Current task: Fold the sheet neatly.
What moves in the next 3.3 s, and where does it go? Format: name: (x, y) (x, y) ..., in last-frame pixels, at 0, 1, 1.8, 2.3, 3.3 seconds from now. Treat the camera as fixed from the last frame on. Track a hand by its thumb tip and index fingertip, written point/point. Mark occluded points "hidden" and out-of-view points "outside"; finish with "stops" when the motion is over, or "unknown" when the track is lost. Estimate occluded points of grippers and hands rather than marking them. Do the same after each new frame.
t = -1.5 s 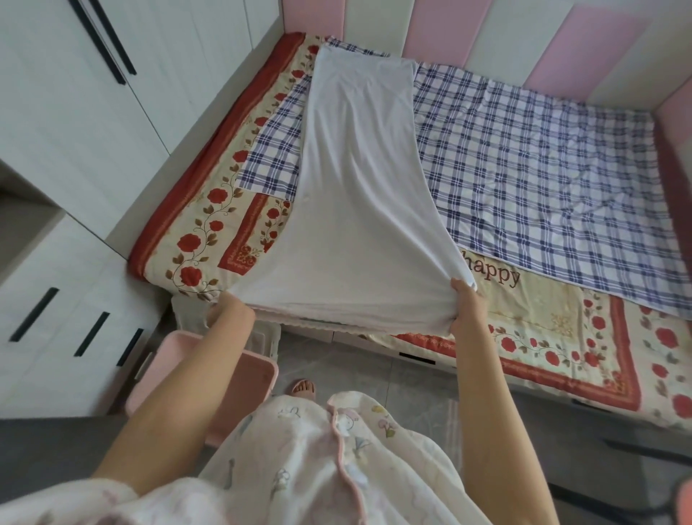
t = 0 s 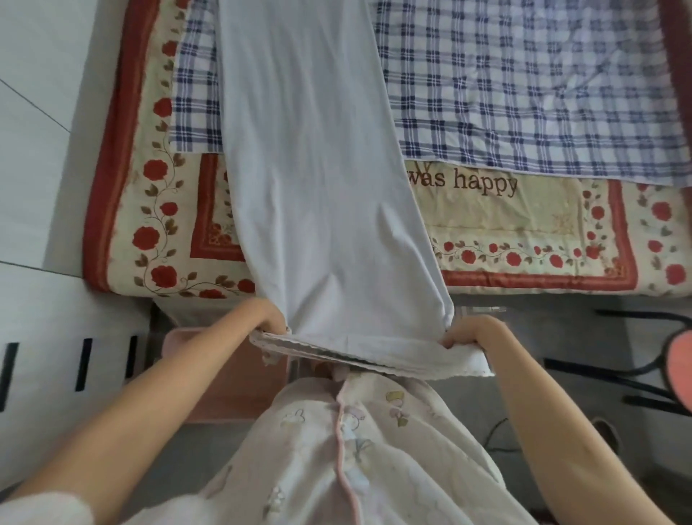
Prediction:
pale blue striped sheet: (319, 173) hidden (399, 66) (386, 246) hidden

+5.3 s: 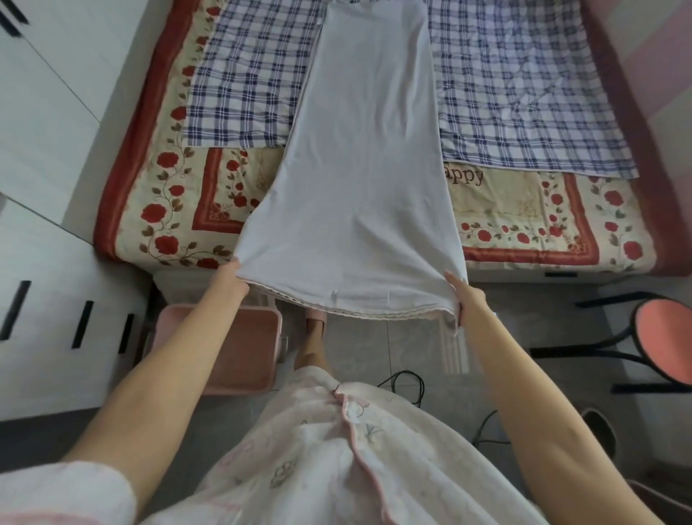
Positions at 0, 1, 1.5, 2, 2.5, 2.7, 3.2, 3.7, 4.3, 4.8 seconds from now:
pale blue striped sheet: (362, 168) (363, 161) (378, 176) (372, 211) (367, 151) (370, 102) (364, 107) (363, 130) (366, 134) (387, 52)
left hand: (240, 266)/(243, 258) (244, 207)/(258, 206) (273, 271)/(268, 271) unknown
right hand: (440, 273)/(449, 286) (467, 281)/(462, 248) (455, 331)/(460, 335) (478, 284)/(471, 291) (490, 144)/(494, 150) (507, 38)/(498, 31) (424, 93)/(443, 82) (408, 209)/(432, 204) (424, 211)/(429, 216) (491, 80)/(493, 87)

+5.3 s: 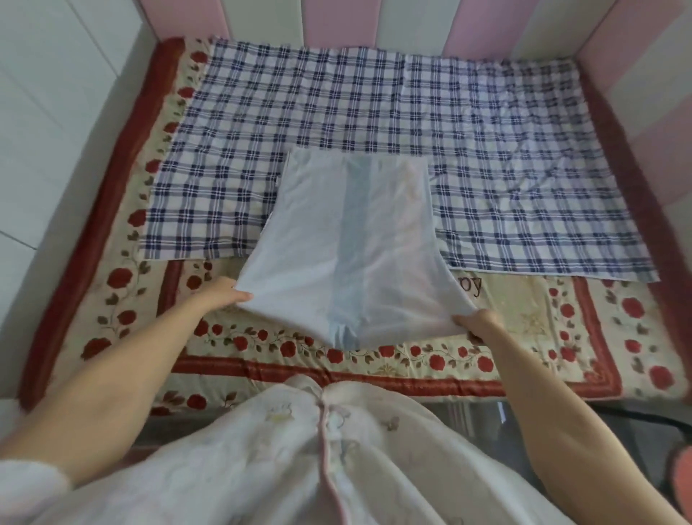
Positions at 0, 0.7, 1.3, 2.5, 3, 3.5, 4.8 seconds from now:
pale blue striped sheet: (353, 247) (374, 207) (407, 92) (354, 281) (342, 282) stops
left hand: (252, 296)/(241, 295) (270, 94)/(268, 102) outside/(237, 4) (226, 356)/(216, 356) (341, 328)/(323, 321) (433, 293)/(427, 285) (416, 238)/(406, 223)
right hand: (455, 320)/(469, 326) (522, 150)/(521, 149) (678, 66)/(658, 77) (460, 408)/(462, 414) (495, 351)/(501, 336) (484, 256)/(480, 253) (449, 191)/(460, 182)

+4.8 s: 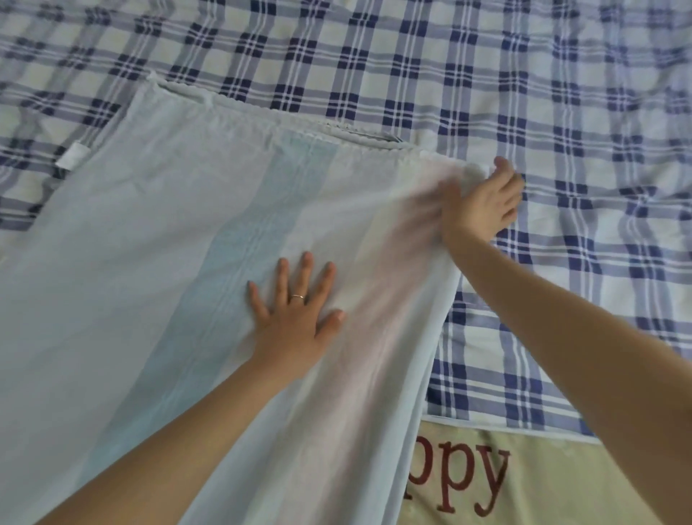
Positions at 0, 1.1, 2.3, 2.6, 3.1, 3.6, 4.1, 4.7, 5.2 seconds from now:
pale blue striped sheet: (211, 336) (259, 325) (268, 293) (268, 284) (247, 279) (240, 259) stops
left hand: (337, 313)/(322, 262) (256, 114)/(254, 116) (275, 123)/(273, 116) (266, 129)/(273, 108) (150, 83)/(144, 82) (133, 68)/(125, 56) (245, 165)/(246, 125) (221, 411)/(208, 362) outside
right hand: (461, 182)/(496, 159) (476, 194)/(506, 182) (440, 177)/(451, 136) (342, 157)/(368, 138) (341, 157)/(367, 135) (339, 158)/(366, 134) (338, 157)/(364, 135) (356, 338)/(349, 293) (366, 508)/(357, 440)

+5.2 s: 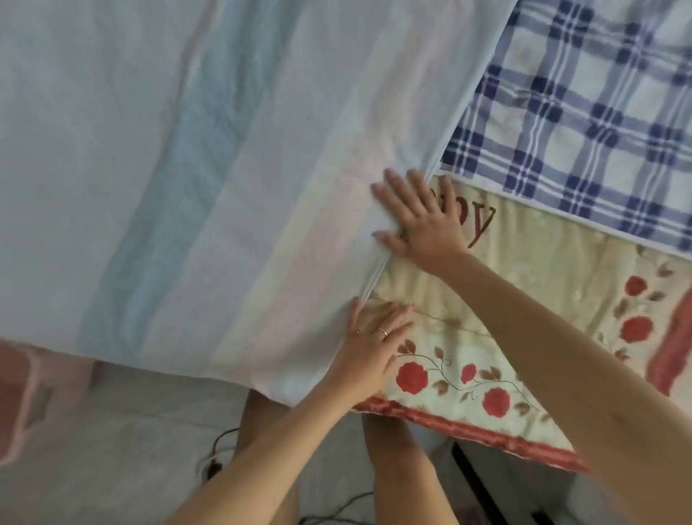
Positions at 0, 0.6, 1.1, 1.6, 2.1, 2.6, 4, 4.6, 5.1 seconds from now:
pale blue striped sheet: (200, 141) (191, 191) (202, 169) (154, 206) (177, 220) outside outside (89, 209) (205, 204)
left hand: (393, 353)/(410, 323) (327, 372)/(324, 364) (206, 392)/(217, 387) (13, 288)/outside outside outside unknown
right hand: (375, 234)/(374, 191) (355, 297)/(362, 309) (234, 370)/(216, 338) (268, 382)/(296, 400) (244, 417)/(266, 418) outside outside (468, 233)/(456, 184) (395, 148)/(418, 135)

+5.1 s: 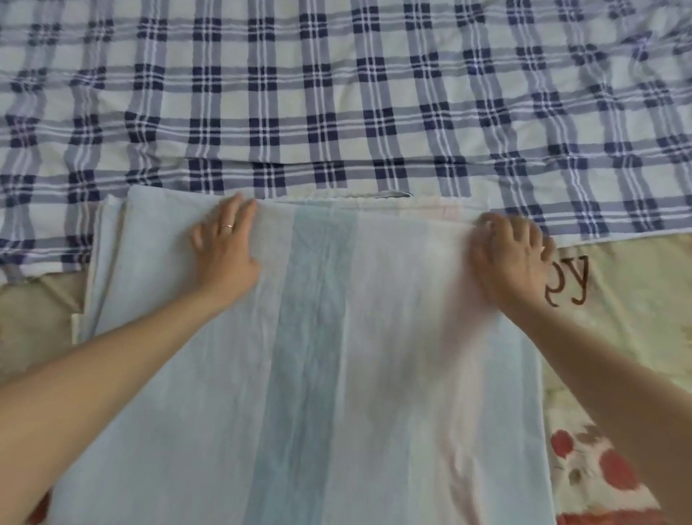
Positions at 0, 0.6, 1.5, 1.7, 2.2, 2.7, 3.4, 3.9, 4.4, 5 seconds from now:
pale blue striped sheet: (308, 363) (328, 336) (311, 334) (309, 336) (312, 359) (315, 351) (312, 351) (310, 354) (223, 387) (218, 400)
left hand: (243, 258)/(249, 200) (318, 245)/(295, 235) (246, 213)/(232, 217) (237, 202)/(225, 213) (218, 191)/(202, 208) (130, 204)/(120, 212) (97, 201)/(100, 217) (98, 244)/(103, 256) (96, 417)/(54, 449) (55, 499)/(57, 515)
right hand: (478, 242)/(489, 223) (502, 220)/(523, 234) (468, 205)/(469, 204) (468, 202)/(483, 201) (348, 251)/(374, 207) (258, 265)/(334, 205) (250, 266)/(327, 204) (258, 269)/(329, 205) (171, 247)/(171, 188) (98, 227)/(102, 203)

